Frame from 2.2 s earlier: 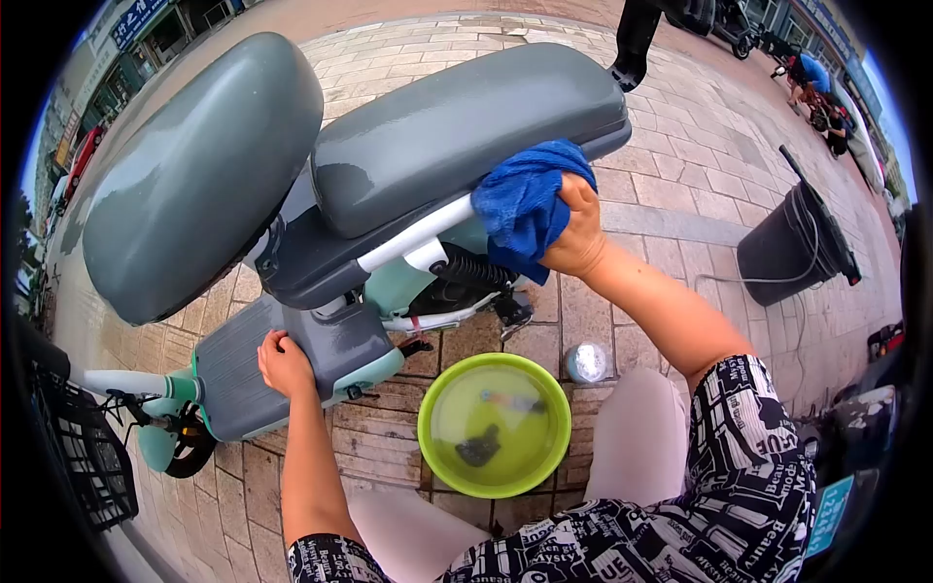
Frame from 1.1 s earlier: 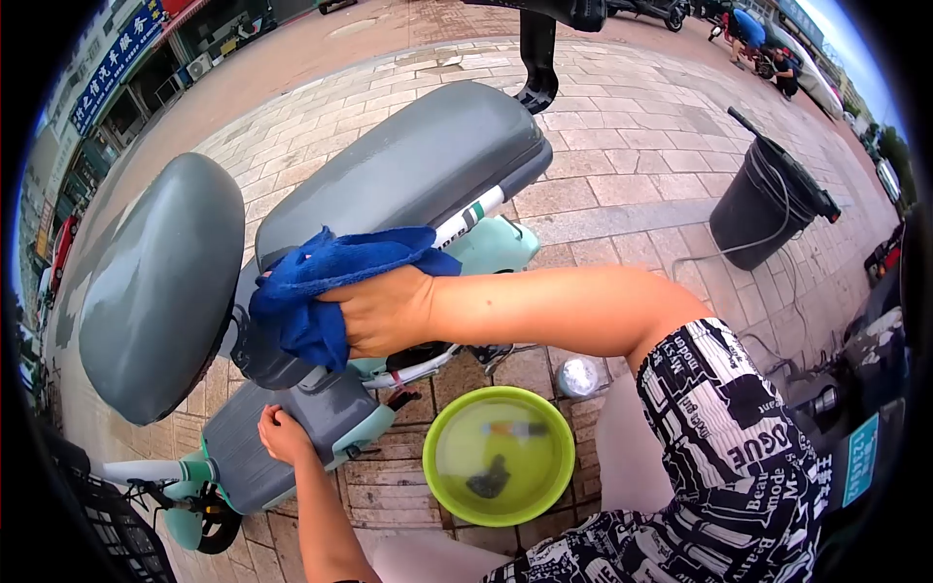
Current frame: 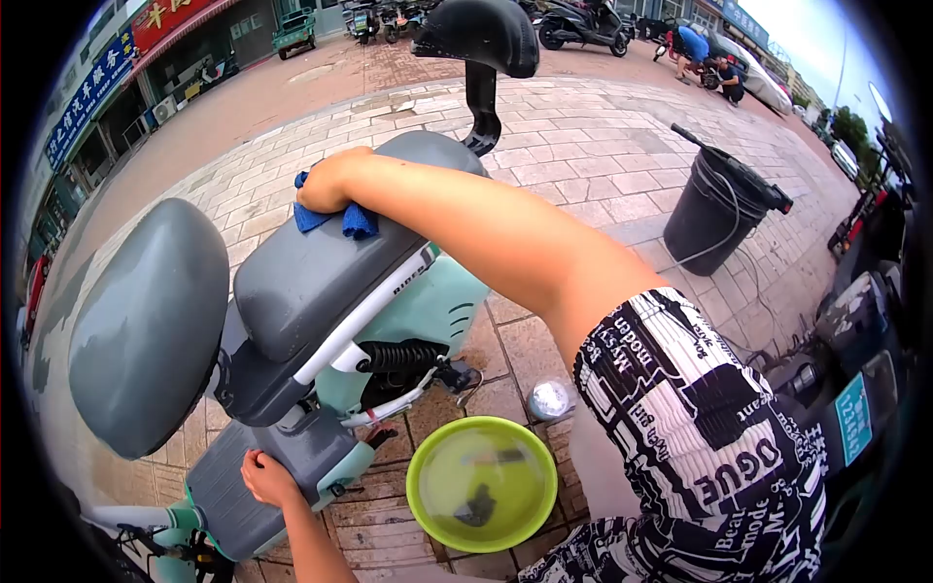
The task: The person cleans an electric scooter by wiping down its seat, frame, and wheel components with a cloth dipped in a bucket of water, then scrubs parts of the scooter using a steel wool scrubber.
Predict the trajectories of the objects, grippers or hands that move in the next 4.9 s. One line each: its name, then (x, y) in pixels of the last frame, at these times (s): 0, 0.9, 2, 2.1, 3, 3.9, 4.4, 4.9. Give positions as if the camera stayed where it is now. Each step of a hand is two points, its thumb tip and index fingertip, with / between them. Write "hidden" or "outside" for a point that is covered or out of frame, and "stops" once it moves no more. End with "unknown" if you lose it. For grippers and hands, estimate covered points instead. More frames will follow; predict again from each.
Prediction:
blue cloth: (332, 216) (392, 234) (228, 396) (249, 409) (226, 413) (301, 430) (331, 420) (341, 407)
left hand: (257, 458)/(257, 455) (280, 445)/(260, 441) (280, 450)/(258, 445) stops
right hand: (301, 198)/(319, 193) (383, 279)/(393, 252) (252, 429)/(259, 408) (236, 414)/(251, 399) (225, 420)/(229, 377) (352, 448)/(314, 453) (347, 411)/(347, 402) (372, 415)/(372, 401)

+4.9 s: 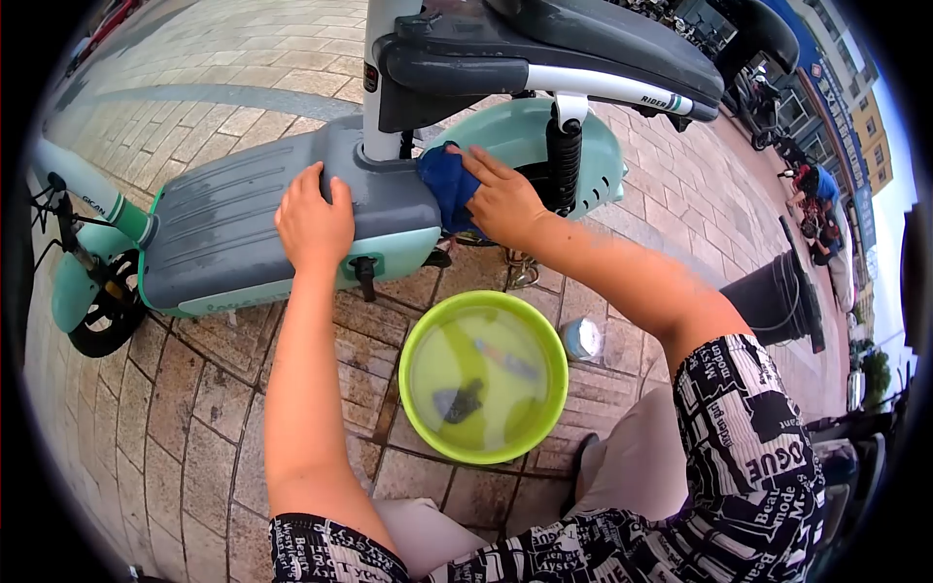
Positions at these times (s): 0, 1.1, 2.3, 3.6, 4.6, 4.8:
blue cloth: (448, 185) (485, 222) (488, 215) (471, 221) (476, 252) (448, 264)
right hand: (477, 213)/(484, 202) (505, 251)/(509, 228) (492, 231)/(502, 232) (485, 242)/(493, 231) (457, 256)/(468, 258) (461, 253)/(467, 252)

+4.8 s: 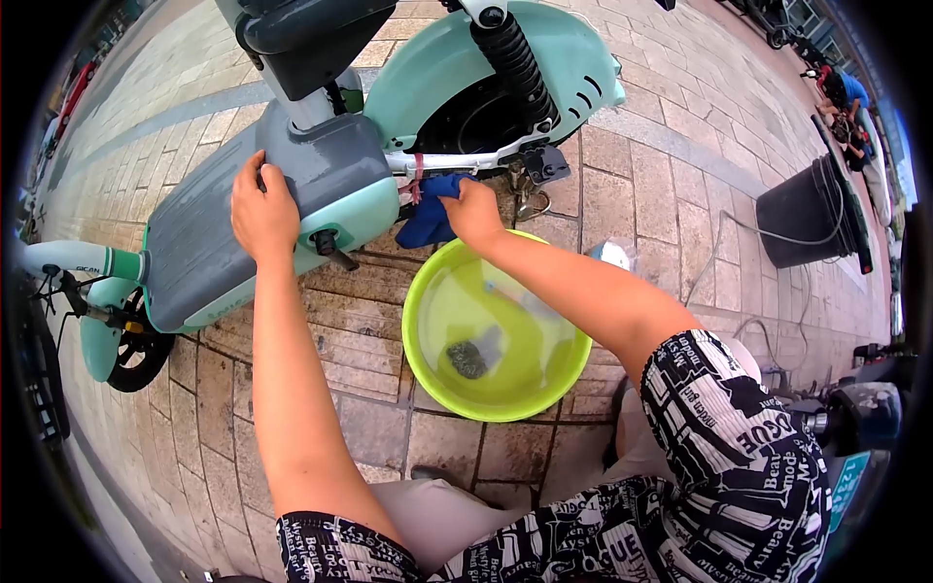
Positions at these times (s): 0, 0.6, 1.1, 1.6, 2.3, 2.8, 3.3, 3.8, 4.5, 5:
blue cloth: (430, 211) (429, 161) (461, 150) (462, 147) (449, 150) (510, 232) (512, 251) (525, 260) (511, 245) (482, 246)
left hand: (267, 166)/(262, 155) (266, 166)/(260, 157) (455, 225)/(455, 210) (440, 180)/(420, 171) (432, 192)/(443, 200) (442, 200)/(433, 194) (439, 181)/(437, 185) (428, 170)/(432, 183) (430, 189)/(431, 188) (419, 183)/(429, 187)
right hand: (441, 196)/(448, 194) (450, 191)/(447, 169) (466, 174)/(487, 159) (463, 161)/(470, 154) (452, 174)/(468, 168) (483, 199)/(508, 222) (490, 246)/(516, 246) (495, 239)/(523, 239) (475, 190)/(491, 206) (456, 188)/(454, 193)

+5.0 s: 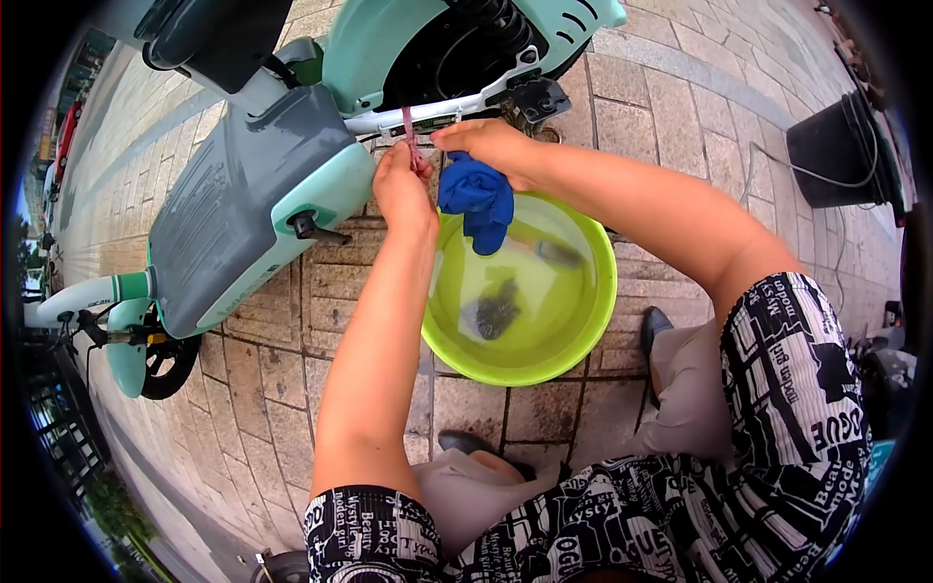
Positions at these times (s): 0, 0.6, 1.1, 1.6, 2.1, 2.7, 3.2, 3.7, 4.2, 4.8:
blue cloth: (477, 200) (450, 186) (457, 199) (558, 221) (489, 232) (436, 146) (441, 147) (435, 147) (479, 134) (501, 95)
pink ribbon: (411, 140) (411, 136) (416, 143) (391, 229) (321, 328) stops
left hand: (398, 141)/(410, 143) (397, 148)/(416, 154) (399, 151)/(417, 164) (361, 262)/(364, 273) (472, 209)/(492, 201) (425, 142)/(420, 123) (436, 139)/(425, 135) (427, 138)/(414, 146) (455, 122)/(449, 118) (494, 114)/(489, 67)
right hand: (436, 140)/(437, 145) (408, 134)/(406, 150) (421, 152)/(434, 167) (501, 187)/(510, 197) (486, 233)/(469, 196) (574, 243)/(558, 252) (591, 289)/(575, 300) (596, 266)/(582, 276) (600, 252)/(590, 264) (609, 247)/(597, 258)

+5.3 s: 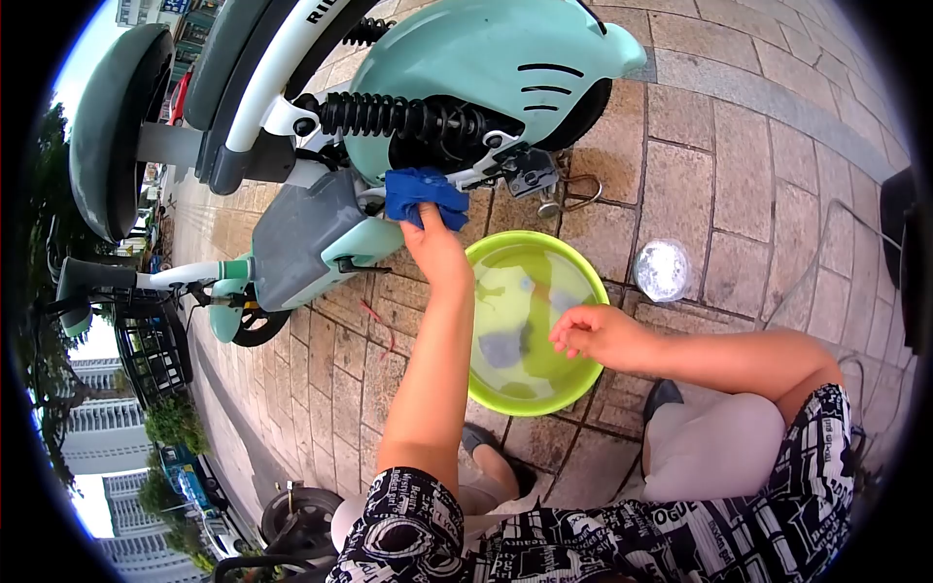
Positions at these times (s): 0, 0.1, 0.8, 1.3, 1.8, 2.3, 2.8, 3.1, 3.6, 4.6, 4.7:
blue cloth: (424, 197) (442, 226) (494, 271) (445, 281) (416, 228) (389, 211) (391, 214) (410, 221) (411, 223) (429, 241) (429, 242)
left hand: (423, 196)/(425, 187) (431, 230)/(436, 218) (428, 307)/(411, 315) (366, 357)/(391, 357) (279, 198)/(281, 193) (292, 199)/(301, 193) (292, 201)/(301, 195) (293, 204)/(299, 196) (293, 205)/(300, 196) (275, 224)/(280, 211) (318, 267)/(318, 262)
right hand: (565, 336)/(554, 341) (565, 333)/(555, 338) (524, 240)/(535, 252) (510, 215)/(472, 238) (419, 243)/(423, 241) (407, 222)/(407, 220) (404, 205)/(404, 203) (431, 232)/(430, 228) (424, 228)/(427, 226) (433, 250)/(448, 245) (434, 248)/(449, 242)

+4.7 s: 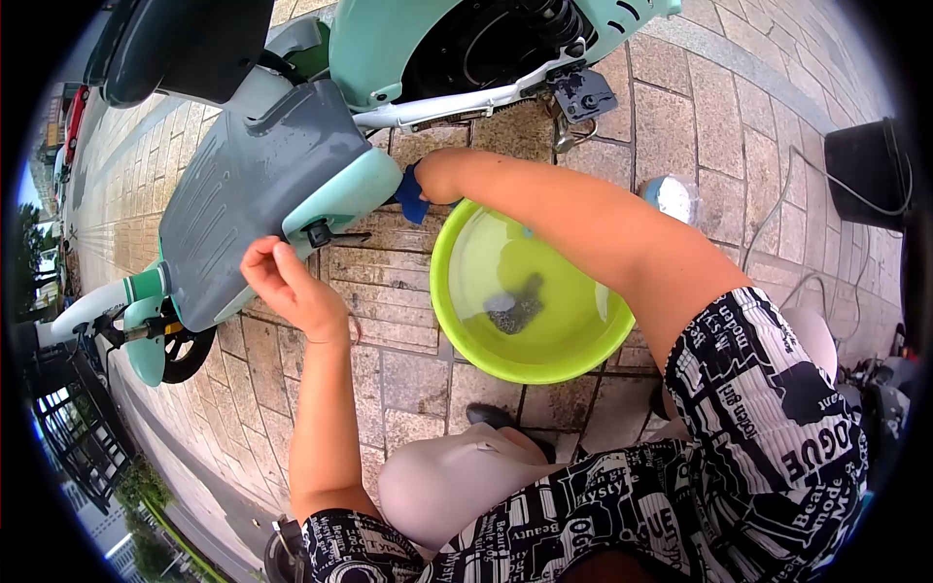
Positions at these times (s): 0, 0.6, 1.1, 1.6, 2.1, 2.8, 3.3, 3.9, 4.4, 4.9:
blue cloth: (411, 194) (416, 195) (373, 298) (420, 200) (383, 157) (370, 152) (360, 149) (364, 148) (344, 175) (342, 156)
lime green plastic basin: (532, 284) (549, 284) stops
black scooter kickstand: hidden (393, 193) (369, 246) (380, 257) stops
left hand: (280, 245)/(278, 239) (466, 325)/(456, 327) (413, 342)/(415, 362) (218, 133)/(229, 134) (218, 146)/(237, 141) (237, 153)/(241, 148) (227, 156)/(236, 150) (219, 147)/(240, 143) stops
right hand: (421, 201)/(436, 191) (423, 200)/(442, 184) (385, 307)/(398, 295) (423, 220)/(432, 206) (405, 170)/(389, 162) (354, 138)/(344, 139) (353, 147)/(341, 144) (362, 153)/(359, 155) (352, 179)/(349, 188) (334, 185)/(327, 178)

